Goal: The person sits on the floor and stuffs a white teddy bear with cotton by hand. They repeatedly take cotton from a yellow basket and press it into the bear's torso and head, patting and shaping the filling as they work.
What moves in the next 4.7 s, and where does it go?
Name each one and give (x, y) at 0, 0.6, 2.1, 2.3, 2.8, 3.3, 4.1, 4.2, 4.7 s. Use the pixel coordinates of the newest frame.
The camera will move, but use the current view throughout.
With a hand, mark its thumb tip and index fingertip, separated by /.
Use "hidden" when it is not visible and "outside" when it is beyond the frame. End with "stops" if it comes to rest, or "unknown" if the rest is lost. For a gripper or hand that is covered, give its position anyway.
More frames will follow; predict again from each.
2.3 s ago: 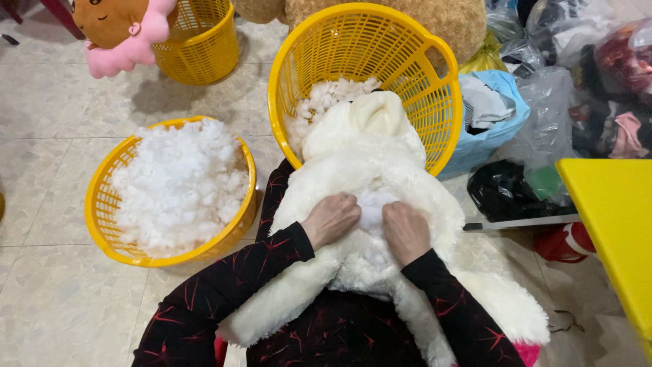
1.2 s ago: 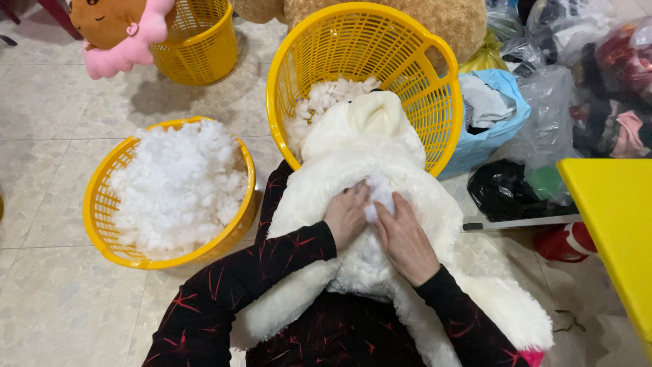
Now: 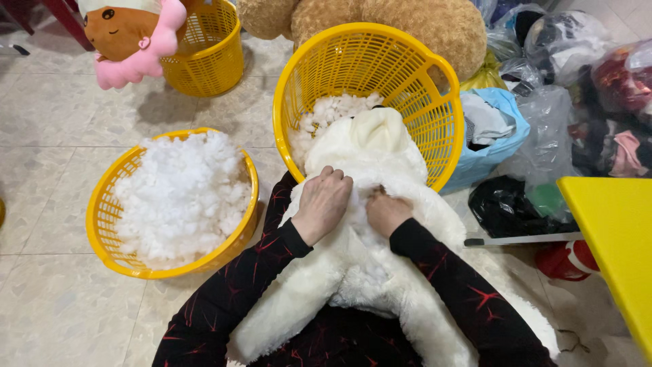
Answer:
white teddy bear: (367, 216) (372, 212) (372, 241) (361, 256) (361, 256) (361, 256) (361, 256) (361, 256) (373, 217)
clump of white cotton: (362, 209) (385, 199) hidden hidden hidden hidden hidden hidden hidden
clump of white cotton: hidden hidden hidden hidden (352, 116) (354, 112) (381, 70) (392, 100) (385, 208)
left hand: (340, 192)/(341, 193) (376, 222)/(378, 195) (374, 229)/(371, 224) (361, 158)/(363, 157) (339, 117)/(315, 99) (354, 103)/(340, 115) (375, 74)/(377, 65) (384, 105)/(390, 91) (385, 218)/(391, 198)
right hand: (374, 210)/(376, 211) (393, 230)/(388, 203) (436, 203)/(436, 200) (436, 150)/(432, 151) (385, 151)/(397, 140) (355, 125)/(355, 112) (426, 68)/(410, 70) (453, 95)/(411, 104) (390, 230)/(393, 192)

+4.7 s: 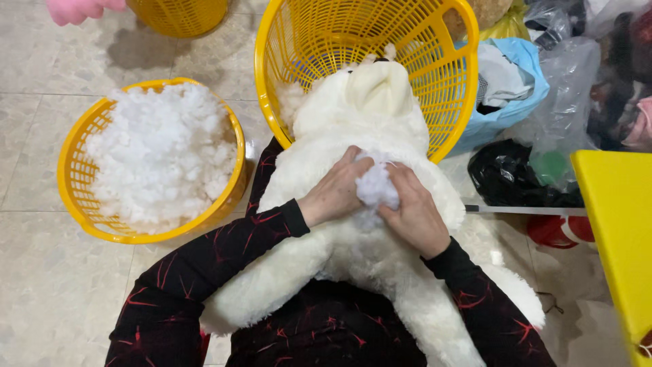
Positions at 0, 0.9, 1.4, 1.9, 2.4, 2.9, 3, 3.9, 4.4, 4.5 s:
clump of white cotton: (376, 186) (381, 193) (378, 197) (382, 198) (381, 193) (378, 194) (377, 190) (375, 190) (389, 193) (389, 193)
left hand: (375, 196)/(383, 174) (362, 199)/(362, 191) (355, 214)/(361, 185) (370, 226)/(384, 167) (353, 188)/(350, 182) (335, 228)/(365, 170) (330, 212)/(353, 168) (354, 190)/(358, 180) (371, 230)/(402, 164) (375, 223)/(406, 176)
right hand: (381, 209)/(386, 166) (404, 198)/(397, 190) (392, 218)/(396, 173) (393, 211)/(396, 184) (409, 204)/(406, 197) (406, 200)/(410, 178) (401, 202)/(409, 173) (395, 181)/(396, 174) (433, 186)/(435, 166) (430, 184)/(445, 176)

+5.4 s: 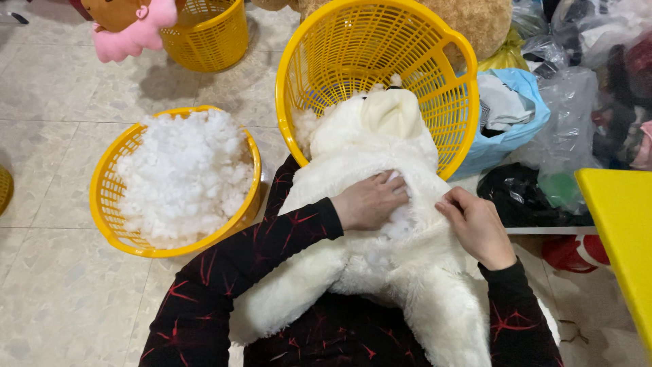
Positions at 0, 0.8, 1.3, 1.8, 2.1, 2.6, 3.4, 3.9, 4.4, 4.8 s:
white teddy bear: (372, 206) (376, 199) (371, 198) (373, 201) (373, 211) (374, 208) (386, 211) (365, 214) stops
clump of white cotton: (399, 212) (389, 180) hidden hidden hidden hidden hidden hidden hidden hidden
left hand: (386, 214)/(402, 195) (365, 177)/(356, 175) (353, 169)/(346, 168) (385, 198)/(398, 183) (387, 231)/(380, 225) (401, 197)/(399, 195) (393, 245)/(401, 239) (390, 224)/(386, 220) (375, 215)/(372, 213) (389, 197)/(389, 196)
right hand: (439, 205)/(447, 203) (360, 209)/(365, 208) (368, 209)/(368, 201) (417, 193)/(436, 189) (424, 196)/(431, 204) (424, 217)/(428, 229) (444, 194)/(444, 207) (443, 208)/(440, 220) (437, 215)/(437, 229) (441, 206)/(440, 214)

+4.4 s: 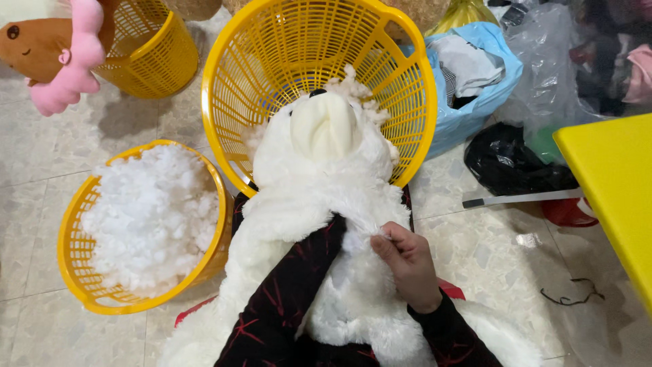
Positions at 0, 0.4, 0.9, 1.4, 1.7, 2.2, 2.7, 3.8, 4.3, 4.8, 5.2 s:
white teddy bear: (321, 229) (325, 228) (337, 205) (340, 212) (347, 206) (344, 211) (357, 215) (351, 226) stops
left hand: (340, 224)/(338, 221) (345, 207)/(347, 204) (328, 233)/(331, 226) (369, 288)/(366, 289) (297, 240)/(298, 237) (273, 217)/(273, 216) (278, 213)/(273, 210) (294, 245)/(301, 238) (252, 118)/(265, 108) (267, 142)/(265, 140) (276, 147)/(268, 141)
right hand: (373, 238)/(377, 253) (379, 227)/(379, 234) (364, 220)/(378, 220) (359, 234)/(370, 234) (333, 243)/(332, 234) (307, 246)/(314, 242) (298, 274)/(294, 269) (325, 273)/(322, 255) (352, 118)/(342, 116) (364, 131)/(368, 126) (332, 120)/(341, 122)

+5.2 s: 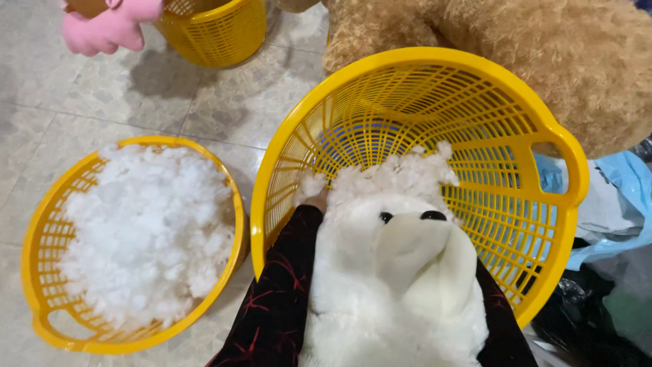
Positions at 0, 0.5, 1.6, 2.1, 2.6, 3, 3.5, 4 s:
white teddy bear: (392, 316) (392, 316) (392, 316) (392, 316) (394, 308) (392, 296) stops
clump of white cotton: hidden (397, 144) (441, 129) outside outside outside outside outside
left hand: (326, 203)/(318, 190) (362, 165)/(346, 151) (376, 144)/(383, 109) outside/(501, 344) outside outside outside outside
right hand: (409, 202)/(416, 204) (413, 170)/(408, 182) (456, 127)/(450, 112) outside outside outside outside outside

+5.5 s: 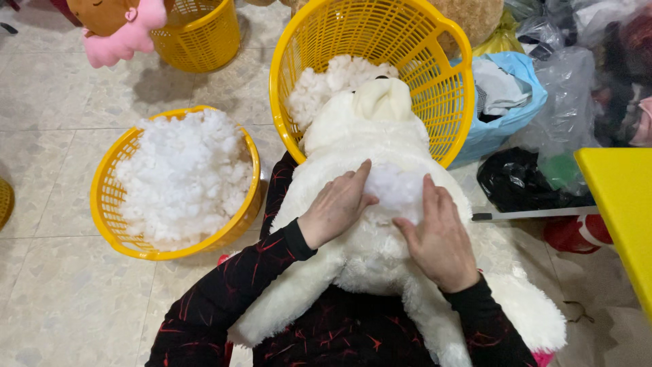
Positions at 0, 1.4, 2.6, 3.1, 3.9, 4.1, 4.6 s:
white teddy bear: (371, 199) (370, 203) (361, 213) (361, 213) (361, 213) (361, 213) (365, 203)
clump of white cotton: (393, 191) (379, 199) hidden hidden hidden hidden hidden
clump of white cotton: hidden hidden (307, 88) (308, 96) (400, 174) (409, 201) (418, 205)
left hand: (376, 198)/(370, 157) (361, 236)/(344, 229) (311, 104)/(307, 75) (301, 86)/(302, 87) (389, 165)/(397, 147) (389, 200)/(409, 164) (396, 207)/(405, 194)
right hand: (397, 218)/(430, 175) (388, 228)/(394, 225) (373, 120)/(368, 115) (378, 128)/(372, 125) (411, 207)/(412, 134) (416, 214)/(412, 185) (421, 211)/(415, 200)

